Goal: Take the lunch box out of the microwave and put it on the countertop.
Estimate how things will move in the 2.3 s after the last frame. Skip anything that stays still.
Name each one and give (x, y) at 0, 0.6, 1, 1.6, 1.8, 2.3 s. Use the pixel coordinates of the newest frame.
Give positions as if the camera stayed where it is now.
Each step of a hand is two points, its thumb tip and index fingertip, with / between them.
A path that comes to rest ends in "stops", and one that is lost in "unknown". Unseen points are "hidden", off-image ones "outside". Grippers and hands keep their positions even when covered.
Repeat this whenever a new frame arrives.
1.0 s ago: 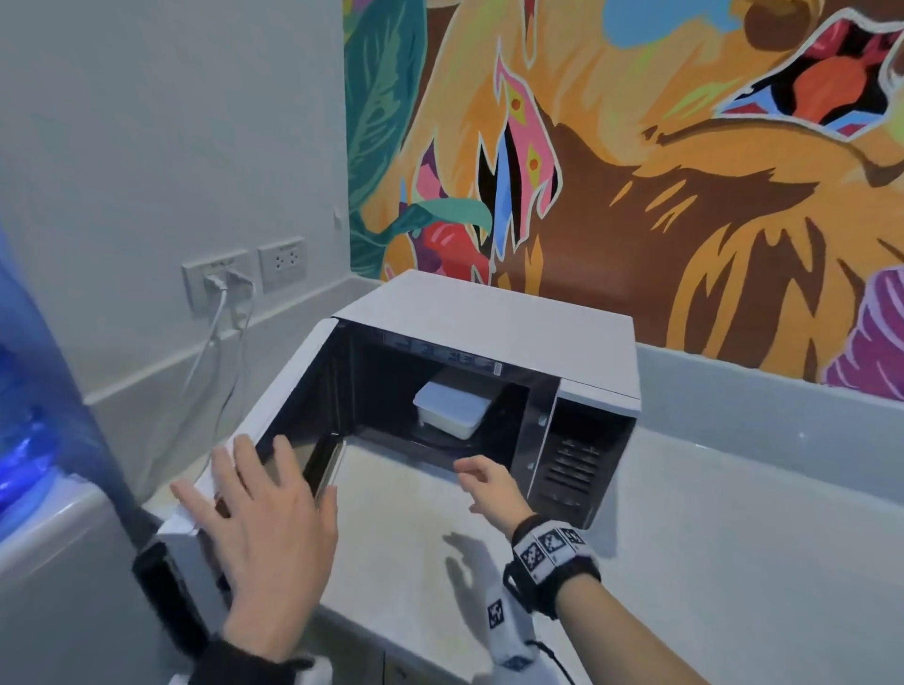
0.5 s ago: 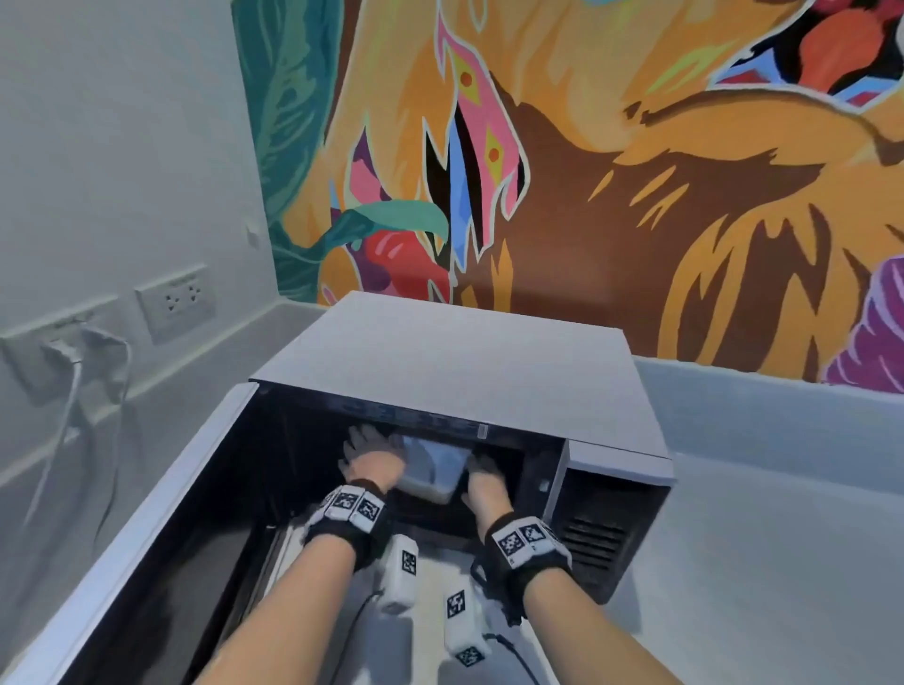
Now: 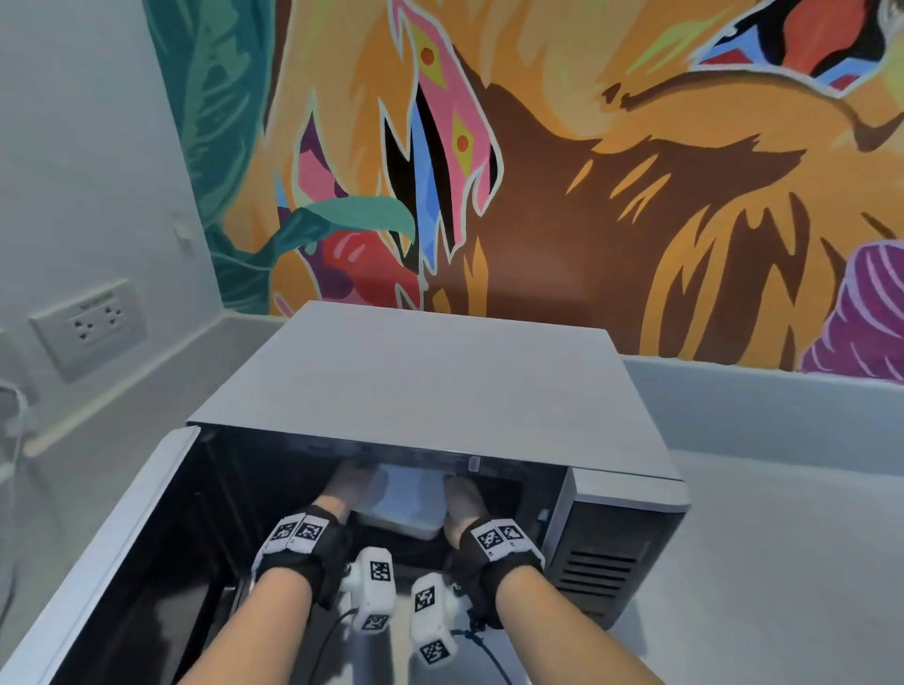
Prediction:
white lunch box: (403, 499) outside outside (764, 639) (732, 605) (803, 653)
left hand: (365, 503)/(365, 489) outside outside (694, 632)/(739, 655) (670, 592)/(684, 603) outside/(754, 622)
right hand: (446, 486)/(434, 487) outside/(434, 672) outside (793, 640)/(762, 636) (772, 613)/(754, 616) (822, 659)/(812, 616)

